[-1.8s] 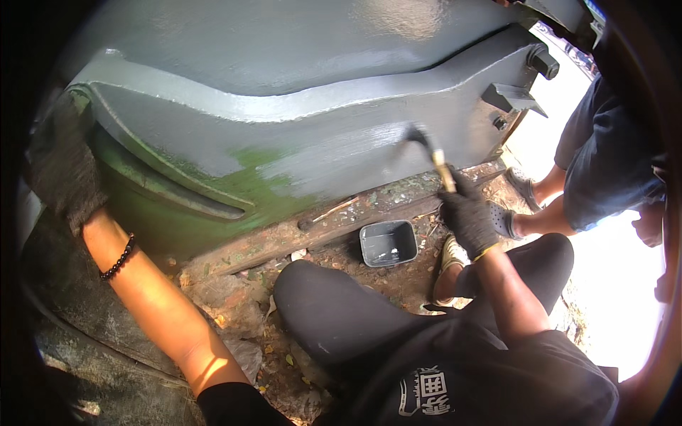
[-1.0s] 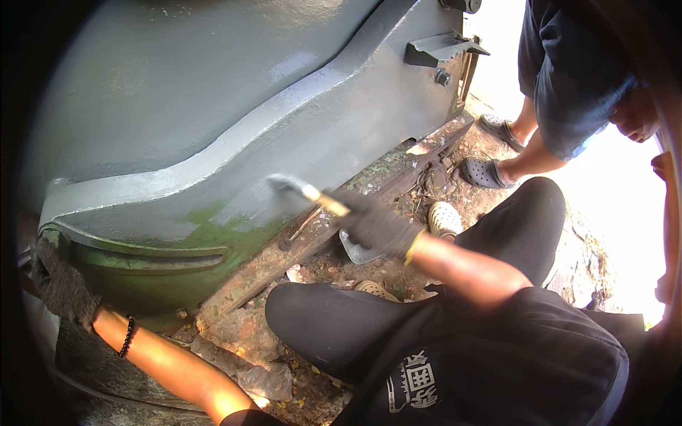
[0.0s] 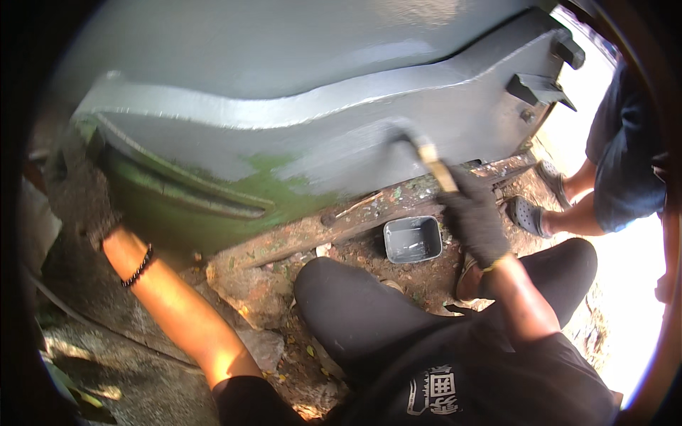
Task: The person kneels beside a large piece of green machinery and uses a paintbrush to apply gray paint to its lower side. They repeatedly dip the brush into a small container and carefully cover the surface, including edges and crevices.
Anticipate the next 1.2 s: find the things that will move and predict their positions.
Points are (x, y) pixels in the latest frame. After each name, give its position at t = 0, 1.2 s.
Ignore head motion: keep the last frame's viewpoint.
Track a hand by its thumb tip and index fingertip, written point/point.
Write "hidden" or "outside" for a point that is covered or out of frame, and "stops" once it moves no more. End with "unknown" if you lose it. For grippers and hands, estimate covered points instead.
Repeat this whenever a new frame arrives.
paintbrush with red-tipped wooden handle: (433, 163) (473, 160)
left hand: (74, 139)/(76, 133) (78, 120)/(72, 130)
right hand: (440, 195)/(440, 166) (448, 200)/(447, 182)

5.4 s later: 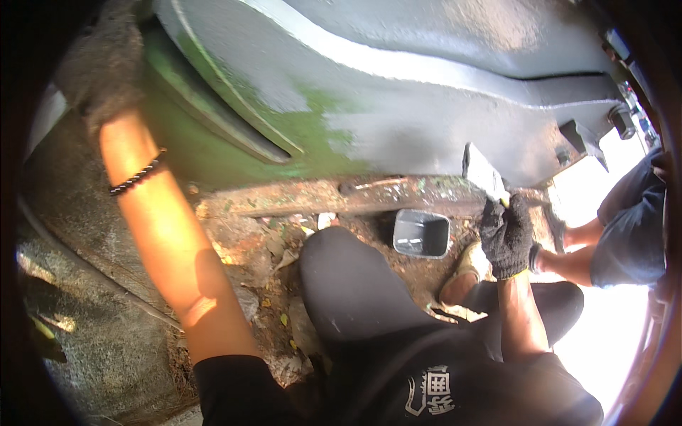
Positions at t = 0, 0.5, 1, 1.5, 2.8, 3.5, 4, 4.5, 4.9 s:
paintbrush with red-tipped wooden handle: (501, 198) (335, 161) (304, 128) (372, 182) (286, 166) (411, 164) (463, 179) (262, 169) (291, 151)
right hand: (517, 198)/(501, 190) (347, 194)/(319, 174) (299, 134)/(264, 116) (377, 209)/(350, 184) (277, 195)/(272, 166) (389, 183)/(389, 166) (452, 191)/(456, 173) (247, 198)/(242, 175) (290, 182)/(285, 169)

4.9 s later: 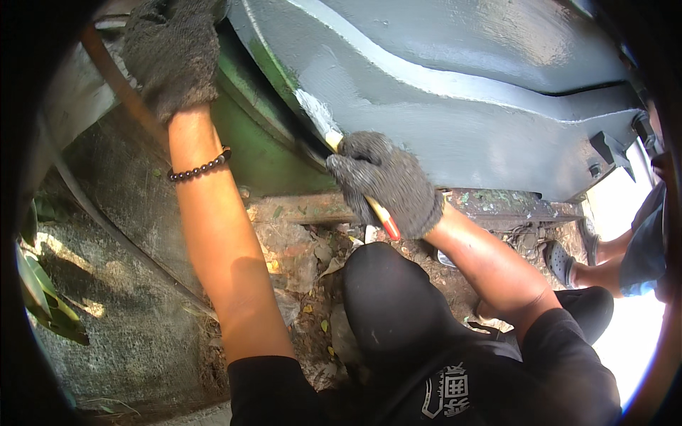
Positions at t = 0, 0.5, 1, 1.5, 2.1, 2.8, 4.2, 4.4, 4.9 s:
paintbrush with red-tipped wooden handle: (348, 162) (336, 137) (382, 195) (377, 161) (362, 115) (368, 124) (298, 66) (320, 73) (348, 128)
right hand: (347, 191)/(342, 178) (337, 155)/(308, 132) (393, 216)/(372, 199) (392, 204)/(373, 181) (381, 163)/(341, 150) (392, 160)/(342, 140) (320, 104)/(268, 75) (319, 115)/(270, 89) (325, 141)/(320, 122)

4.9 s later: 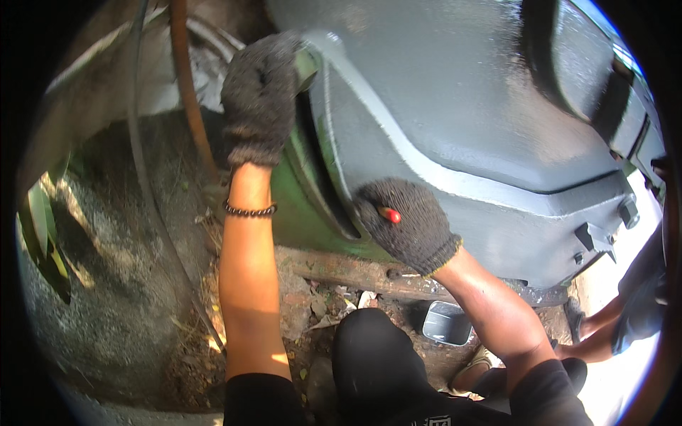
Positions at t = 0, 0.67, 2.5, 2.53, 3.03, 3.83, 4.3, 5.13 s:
paintbrush with red-tipped wooden handle: (377, 208) (484, 284) (520, 262) (520, 262) (523, 259) (525, 276) (464, 270) (382, 158)
left hand: (287, 53)/(286, 42) (239, 79)/(237, 72) (211, 69)/(212, 76) (207, 68)/(212, 73) (219, 65)/(216, 73) (222, 84)/(212, 82) (298, 53)/(283, 45) (302, 39)/(297, 43)
right hand: (358, 214)/(356, 197) (481, 308)/(475, 284) (521, 275)/(511, 254) (520, 275)/(511, 254) (523, 272)/(515, 251) (520, 299)/(515, 268) (461, 292)/(452, 269) (394, 196)/(357, 182)

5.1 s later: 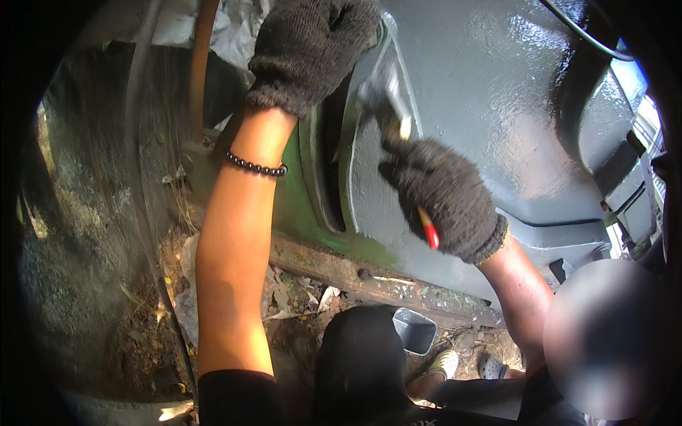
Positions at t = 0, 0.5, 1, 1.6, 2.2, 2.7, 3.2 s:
paintbrush with red-tipped wooden handle: (409, 154) (414, 167) (375, 162) (347, 204) (356, 196) (363, 256) (392, 194)
left hand: (376, 9)/(361, 12) (359, 15)/(360, 2) (359, 7)/(356, 8) (361, 8)/(358, 6) (356, 6)/(357, 4) (346, 0)/(351, 1) outside
right hand: (409, 195)/(379, 172) (408, 202)/(383, 179) (374, 216)/(360, 188) (354, 253)/(342, 227) (359, 247)/(348, 220) (358, 284)/(352, 267) (363, 212)/(349, 174)

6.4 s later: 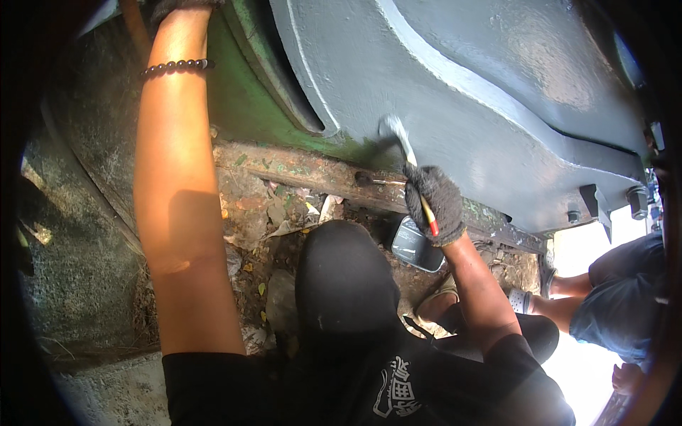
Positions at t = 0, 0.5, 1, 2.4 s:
paintbrush with red-tipped wooden handle: (413, 174) (402, 134) (396, 217) (390, 185)
right hand: (403, 189)/(397, 170) (388, 149)/(378, 117) (394, 218)/(382, 198) (390, 201)/(378, 176)

